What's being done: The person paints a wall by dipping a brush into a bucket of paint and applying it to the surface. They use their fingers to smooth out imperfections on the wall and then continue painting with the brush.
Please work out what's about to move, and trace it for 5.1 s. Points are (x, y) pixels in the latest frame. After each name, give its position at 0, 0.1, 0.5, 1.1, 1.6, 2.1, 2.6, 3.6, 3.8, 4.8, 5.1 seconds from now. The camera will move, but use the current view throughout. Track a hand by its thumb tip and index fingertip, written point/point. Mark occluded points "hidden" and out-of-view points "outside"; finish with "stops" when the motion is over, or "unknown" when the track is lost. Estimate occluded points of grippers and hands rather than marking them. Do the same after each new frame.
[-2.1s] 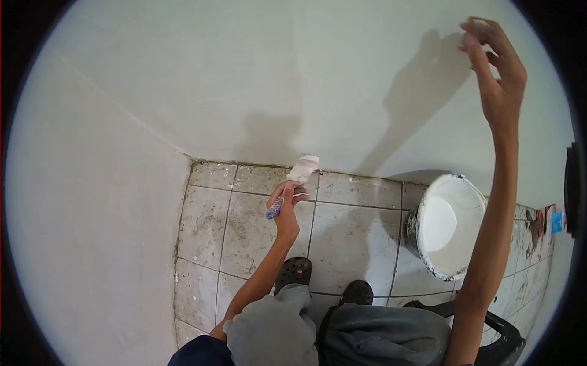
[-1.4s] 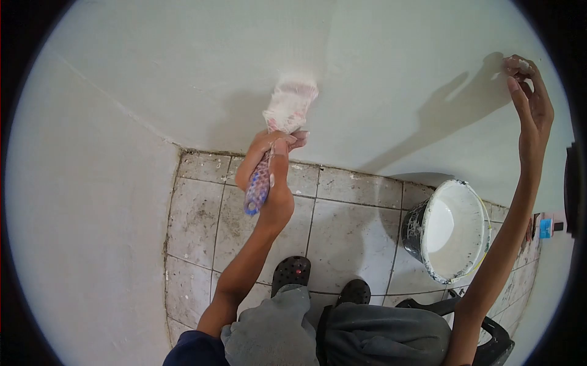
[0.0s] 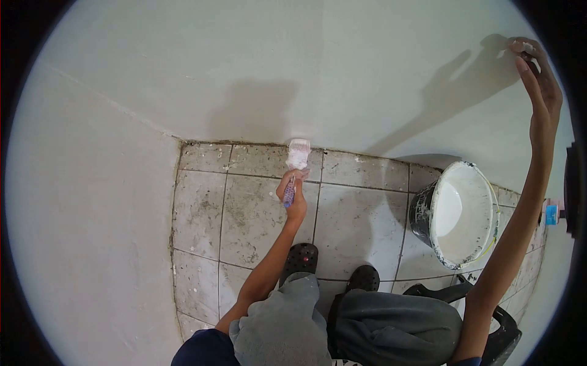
paintbrush with purple patterned handle: (294, 171) (294, 176) (293, 156) (292, 173) (286, 158) (290, 171) (277, 158) (286, 147) (272, 142) outside (286, 168)
left hand: (298, 178)/(301, 173) (297, 181)/(300, 176) (296, 156)/(298, 151) (295, 176)/(299, 172) (288, 163)/(292, 160) (292, 172)/(296, 170) (279, 162)/(284, 158) (289, 147)/(291, 143) (272, 149)/(279, 145) outside (290, 157)/(294, 157)
right hand: (518, 64)/(516, 44) (518, 63)/(517, 42) (519, 62)/(517, 44) (518, 69)/(517, 48) (515, 69)/(513, 49) (512, 69)/(507, 52) (512, 69)/(510, 52) (506, 71)/(504, 54) (503, 70)/(501, 51) (514, 72)/(516, 61) (516, 71)/(520, 66)

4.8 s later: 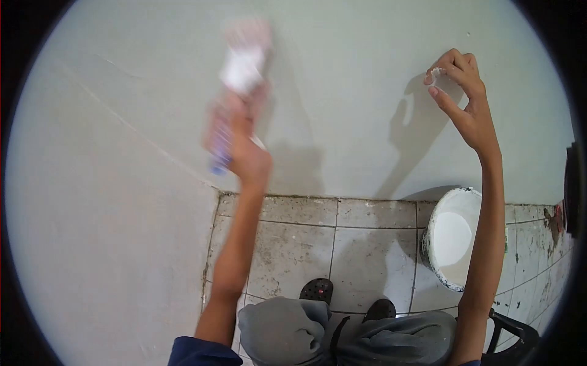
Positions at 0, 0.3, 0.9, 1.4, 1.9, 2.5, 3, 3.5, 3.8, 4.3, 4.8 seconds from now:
paintbrush with purple patterned handle: (237, 91) (299, 211) outside (284, 195) (303, 210) (280, 167) hidden (280, 175) hidden hidden hidden
left hand: (228, 102)/(229, 89) (302, 202)/(306, 203) outside (292, 195)/(297, 192) (297, 227)/(307, 212) (275, 170)/(280, 160) unknown
right hand: (435, 92)/(435, 82) (436, 91)/(440, 84) (440, 90)/(442, 84) (387, 124)/(385, 110) (309, 224)/(304, 213) (299, 104)/(287, 89) outside (460, 28)/(462, 18) (468, 41)/(472, 31) (463, 42)/(467, 30) (456, 39)/(460, 27)

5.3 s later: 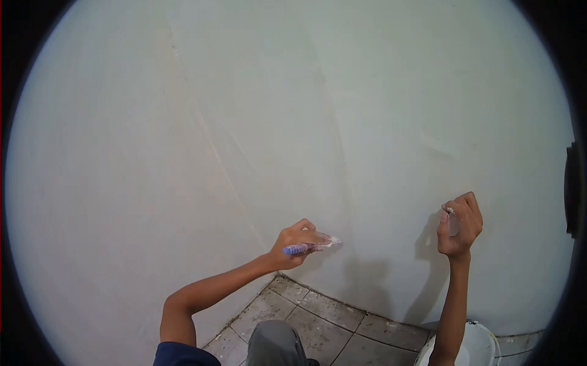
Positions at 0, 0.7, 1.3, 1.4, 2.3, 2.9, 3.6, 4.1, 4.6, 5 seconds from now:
paintbrush with purple patterned handle: (314, 245) (307, 208) (323, 255) (325, 254) (307, 179) outside (292, 166) outside (303, 164) outside
left hand: (320, 236)/(328, 232) (306, 199)/(310, 189) (315, 263)/(319, 253) (315, 265)/(319, 255) (287, 239)/(281, 224) (293, 240)/(293, 233) stops
right hand: (446, 217)/(448, 209) (440, 218)/(442, 210) (334, 259)/(322, 239) (331, 261)/(319, 242) (309, 184)/(302, 176) outside (296, 168)/(288, 163) outside (310, 164)/(296, 165) outside

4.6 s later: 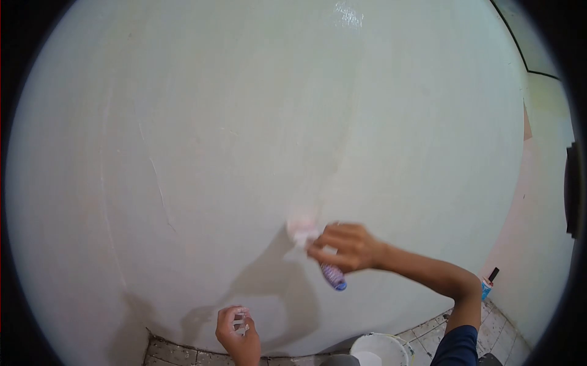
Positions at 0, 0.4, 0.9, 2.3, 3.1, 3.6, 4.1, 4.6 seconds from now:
paintbrush with purple patterned handle: (316, 252) (364, 50) (350, 113) outside (360, 69) (342, 138) (284, 286) hidden
left hand: (245, 317)/(246, 312) (245, 317)/(246, 312) (247, 315)/(239, 305) (249, 319)/(250, 312) (247, 317)/(248, 313) (247, 317)/(247, 310) (245, 317)/(245, 310) (224, 310)/(226, 308)
right hand: (322, 251)/(313, 252) (360, 51)/(361, 48) (352, 117)/(348, 112) outside (360, 73)/(357, 68) (343, 142)/(346, 136) (288, 289)/(283, 287) (322, 78)/(323, 76)

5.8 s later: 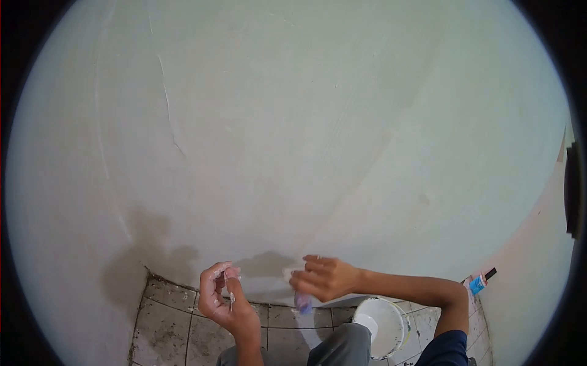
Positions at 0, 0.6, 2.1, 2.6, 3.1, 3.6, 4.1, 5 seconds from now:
paintbrush with purple patterned handle: (298, 289) (356, 159) (389, 311) (376, 325) (377, 326) (365, 316) (352, 315) (352, 315)
left hand: (227, 273)/(229, 265) (236, 274)/(238, 267) (392, 317)/(389, 312) (375, 327)/(372, 325) (376, 330)/(372, 328) (368, 314)/(365, 313) (351, 311)/(349, 312) (353, 311)/(350, 312)
right hand: (306, 283)/(295, 285) (359, 152)/(356, 150) (434, 290)/(429, 284) (435, 269)/(431, 265) (440, 259)/(436, 259) (421, 263)/(422, 271) (406, 264)/(411, 268) (403, 261)/(410, 267)

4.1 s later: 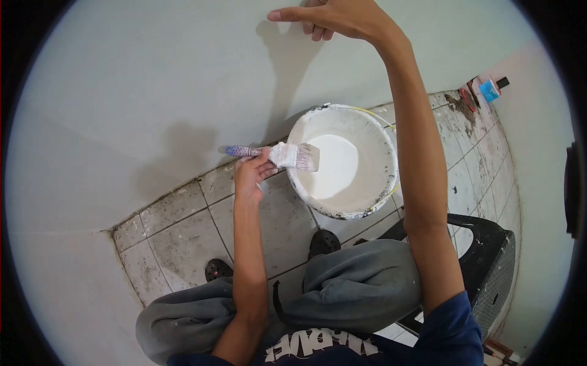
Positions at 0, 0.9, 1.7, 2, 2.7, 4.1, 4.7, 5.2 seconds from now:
right hand: (277, 18)/(317, 27) (274, 19)/(319, 26) (273, 18)/(319, 28) (274, 19)/(319, 27) (273, 17)/(318, 27) (270, 9)/(317, 27) stops

